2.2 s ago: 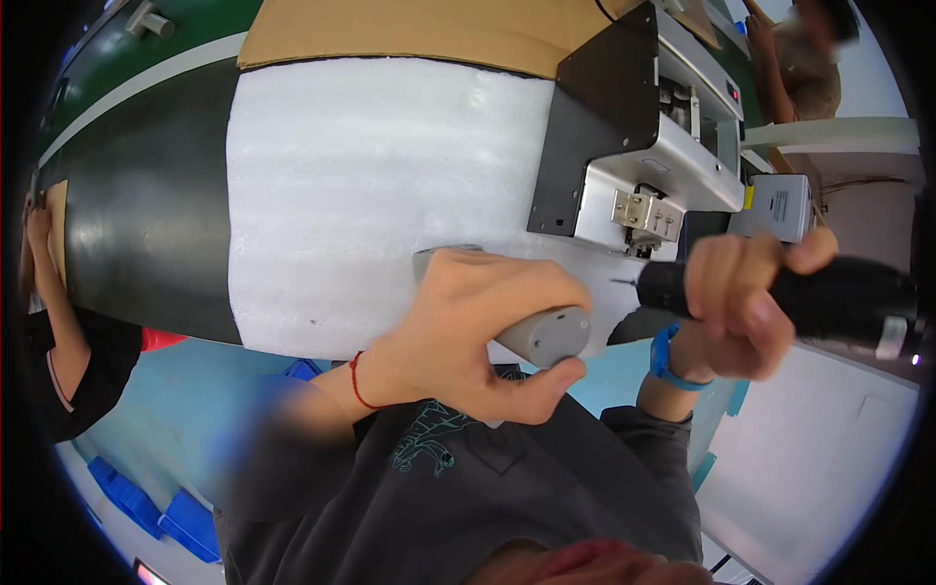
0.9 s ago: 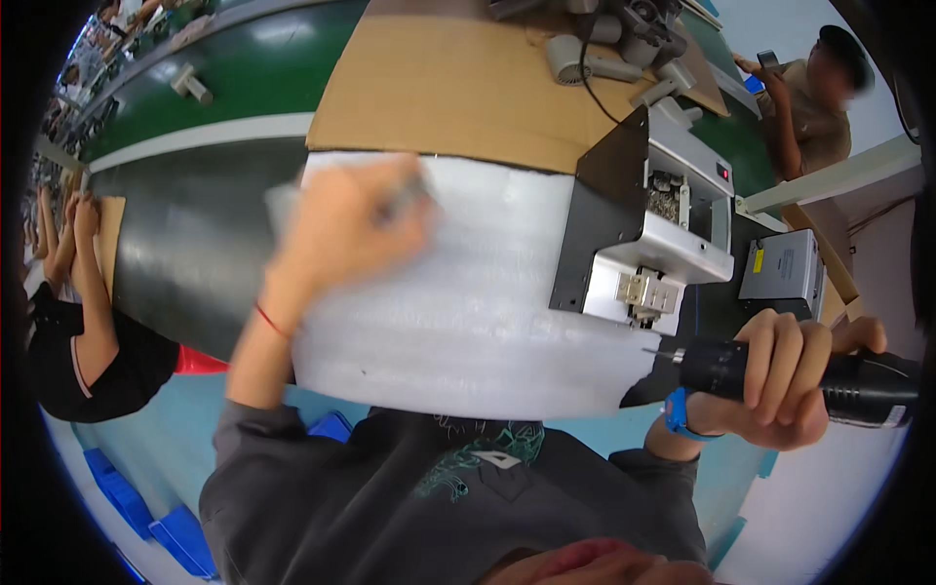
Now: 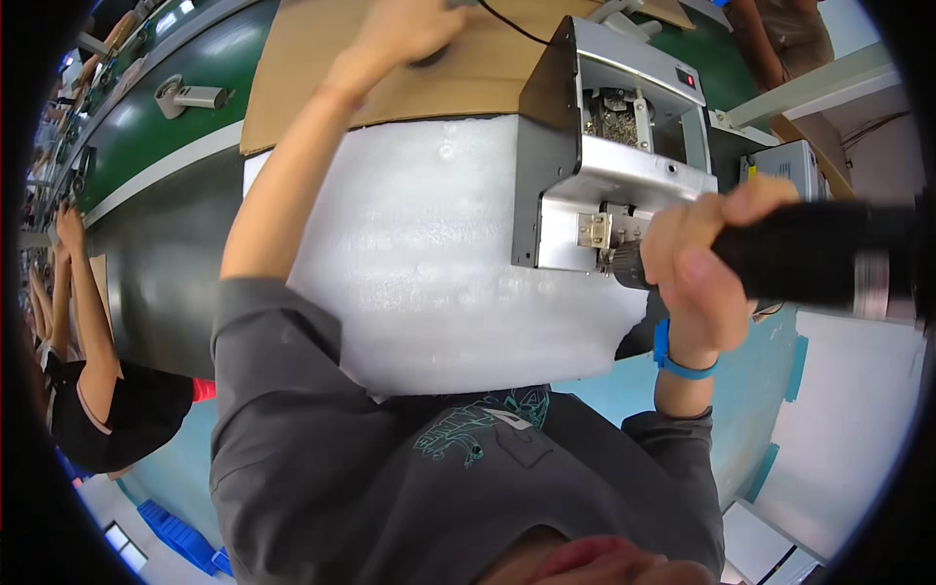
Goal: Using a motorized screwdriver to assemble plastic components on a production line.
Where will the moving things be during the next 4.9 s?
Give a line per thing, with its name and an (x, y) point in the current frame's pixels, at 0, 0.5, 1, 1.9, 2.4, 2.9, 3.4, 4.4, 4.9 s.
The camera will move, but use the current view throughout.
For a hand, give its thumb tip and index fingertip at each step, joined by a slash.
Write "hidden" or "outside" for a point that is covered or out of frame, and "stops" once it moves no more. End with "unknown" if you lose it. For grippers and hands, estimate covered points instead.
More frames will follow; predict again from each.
black electric screwdriver: (775, 256) (777, 383) (733, 403) (750, 425) (772, 330) (742, 318) (676, 450) (812, 358) (790, 306)
gray plastic hair dryer housing: (430, 47) (419, 325) (459, 356) (465, 375) (474, 367) (477, 370) (446, 380) (224, 152) (165, 131)
left hand: (468, 11)/outside (502, 342)/(495, 270) (544, 396)/(528, 331) (541, 392)/(546, 325) (535, 417)/(522, 324) (547, 419)/(529, 329) (557, 394)/(537, 336) (290, 125)/(277, 103) (578, 22)/(563, 19)
right hand: (697, 258)/(742, 189) (841, 448)/(910, 356) (841, 451)/(870, 392) (796, 516)/(869, 454) (792, 340)/(849, 249) (767, 337)/(807, 252) unknown

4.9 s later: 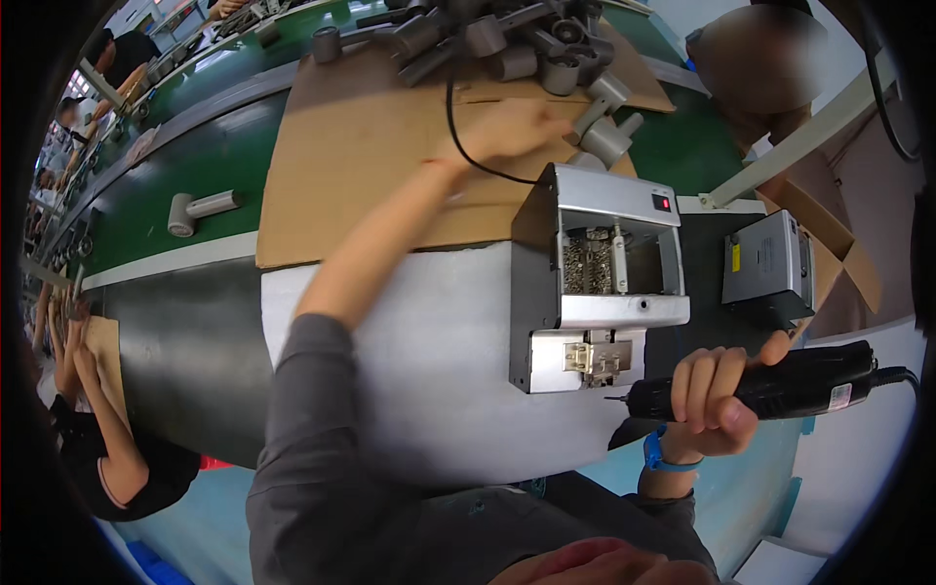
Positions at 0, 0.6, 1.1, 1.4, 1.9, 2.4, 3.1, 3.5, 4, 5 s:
black electric screwdriver: (753, 390) (729, 385) (728, 466) (657, 498) (639, 494) (713, 379) (736, 457) (701, 466) (767, 410) (743, 390)
gray plastic hair dryer housing: (541, 129) (388, 174) (461, 463) (440, 473) (433, 475) (485, 462) (449, 480) (433, 476) (222, 253) (148, 231)
left hand: (563, 128)/(550, 123) (421, 77)/(409, 94) (529, 495)/(516, 427) (538, 499)/(525, 435) (556, 484)/(537, 444) (554, 480)/(538, 439) (563, 477)/(551, 443) (543, 470)/(547, 432) (260, 238)/(251, 228) (418, 50)/(431, 46)
right hand: (727, 406)/(772, 344) (680, 387)/(725, 314) (801, 516)/(802, 492) unknown

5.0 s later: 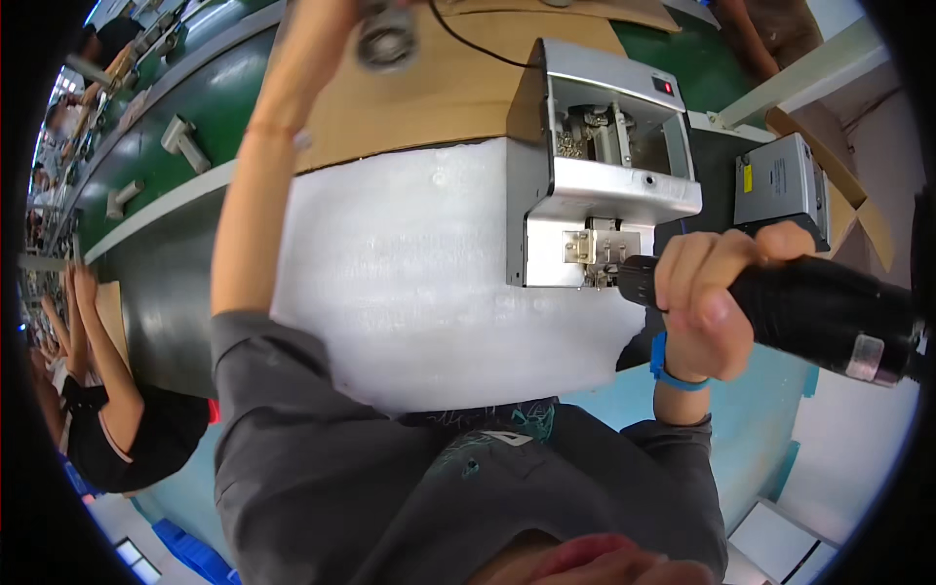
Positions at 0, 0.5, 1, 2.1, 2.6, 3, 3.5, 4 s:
black electric screwdriver: (775, 303) (764, 352) (755, 378) (731, 297) (790, 405) (606, 462) (812, 341) (788, 297)
gray plastic hair dryer housing: (383, 32) (376, 379) (362, 401) (406, 391) (387, 415) (388, 408) (224, 190) (164, 137)
left hand: outside (476, 362)/(468, 309) (527, 413)/(508, 362) (535, 402)/(519, 357) (556, 408)/(537, 359) (542, 393)/(541, 341) (288, 159)/(276, 129) outside
right hand: (712, 306)/(778, 219) (808, 372)/(849, 285) (853, 450)/(866, 411) (692, 299)/(727, 213) (844, 496)/(845, 466) outside/(809, 475) (804, 362)/(864, 263) (753, 315)/(787, 256)

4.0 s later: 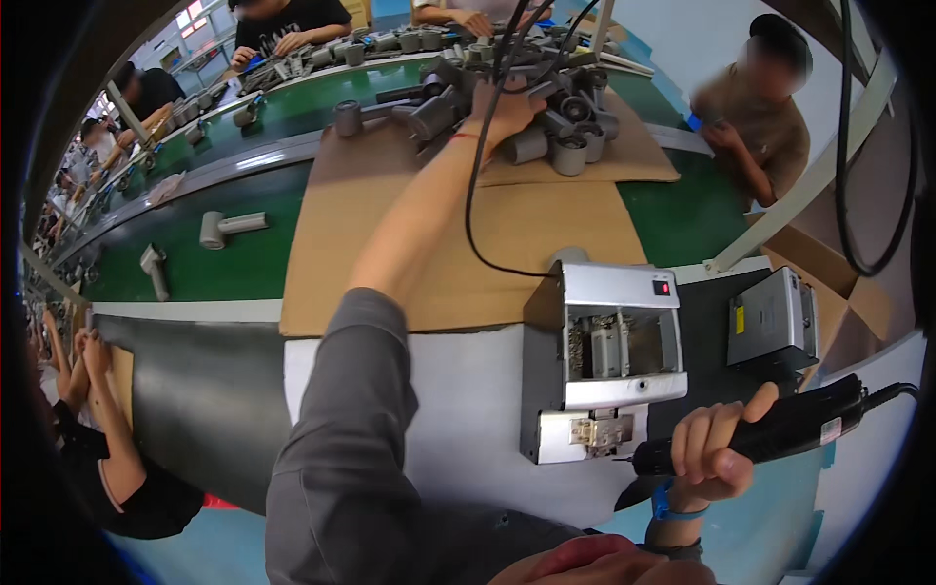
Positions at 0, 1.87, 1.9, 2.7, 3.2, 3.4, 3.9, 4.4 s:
black electric screwdriver: (753, 436) (662, 549) (659, 550) (728, 464) (701, 500) (716, 530) (651, 540) (719, 480)
gray plastic hair dryer housing: (524, 98) (440, 513) (439, 514) (473, 517) (486, 518) (486, 518) (480, 518) (492, 514)
left hand: (529, 102)/(518, 93) (541, 524)/(526, 483) (540, 516)/(526, 476) (534, 523)/(528, 494) (559, 538)/(540, 506) (561, 533)/(542, 501) stops
right hand: (722, 455)/(755, 404) outside/(746, 533) outside/(745, 533) (738, 473)/(775, 417) (719, 518)/(761, 466) (763, 572)/(795, 523) outside/(703, 565) (747, 491)/(796, 417)

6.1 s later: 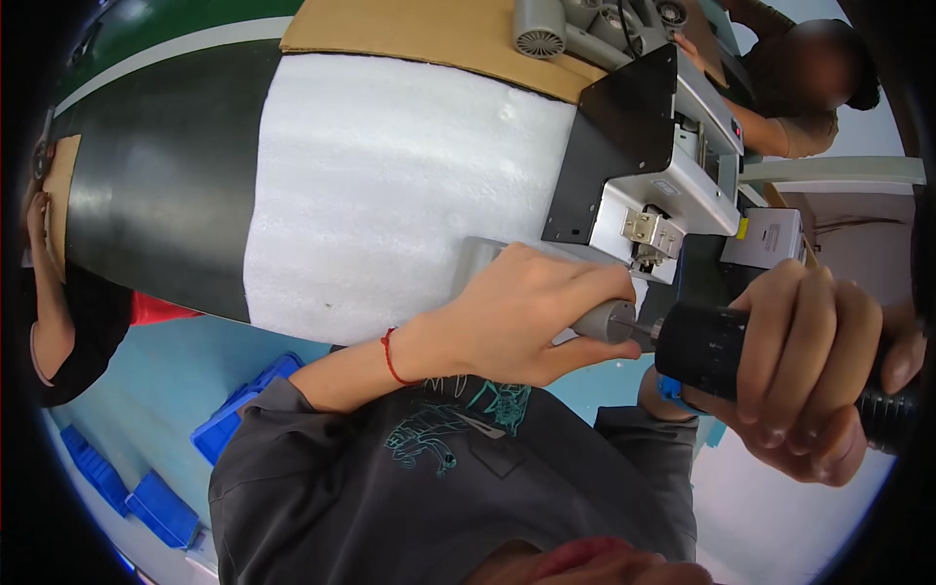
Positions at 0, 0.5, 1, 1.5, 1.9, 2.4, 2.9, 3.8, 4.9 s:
black electric screwdriver: (775, 366) (817, 348) (791, 305) (784, 269) (793, 374) (773, 369) (779, 366) (788, 306) (777, 340)
gray plastic hair dryer housing: (573, 310) (444, 148) outside outside outside hidden hidden hidden hidden
gray plastic hair dryer housing: hidden outside outside outside (562, 295) (562, 312) (567, 318) (544, 292) (559, 292)
left hand: (622, 355)/(616, 305) (533, 202)/(518, 161) outside outside (584, 343)/(590, 284) (591, 360)/(597, 303) (598, 356)/(606, 307) (569, 333)/(554, 267) (593, 337)/(597, 281)
right hand: (825, 448)/(858, 376) (854, 381)/(897, 305) (791, 305)/(824, 260) (741, 274)/(758, 237) unknown

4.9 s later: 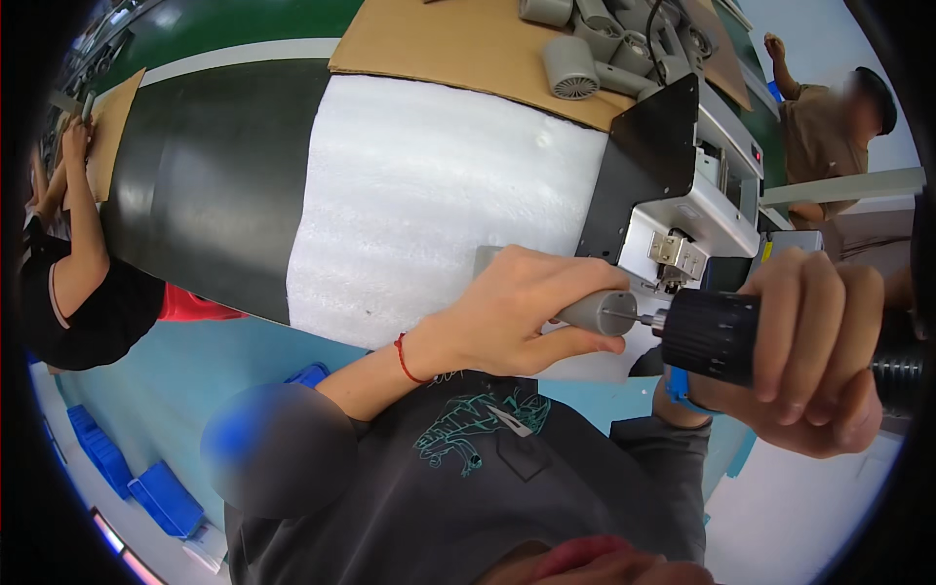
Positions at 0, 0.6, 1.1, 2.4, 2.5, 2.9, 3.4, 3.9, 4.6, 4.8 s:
black electric screwdriver: (782, 345) (809, 368) (793, 331) (810, 299) (812, 309) (804, 300) (809, 369) (786, 353) (815, 351) (798, 312)
gray plastic hair dryer housing: (582, 304) (578, 300) (270, 2) hidden hidden hidden hidden hidden hidden hidden
gray plastic hair dryer housing: hidden hidden hidden (482, 210) (527, 236) (567, 299) (583, 306) (589, 308) stops
left hand: (614, 349)/(619, 296) (627, 347)/(631, 293) outside (534, 222)/(526, 153) (564, 243)/(567, 198) (605, 320)/(594, 285) (624, 343)/(608, 288) (630, 353)/(621, 297) (631, 355)/(617, 293) (632, 363)/(616, 289)
right hand: (855, 392)/(854, 374) (830, 389)/(873, 311) (796, 338)/(830, 287) (787, 288)/(811, 246) (795, 295)/(817, 252) (765, 282)/(798, 246) (849, 399)/(872, 359) (812, 437)/(817, 413) (845, 386)/(892, 326) (774, 301)/(816, 250)

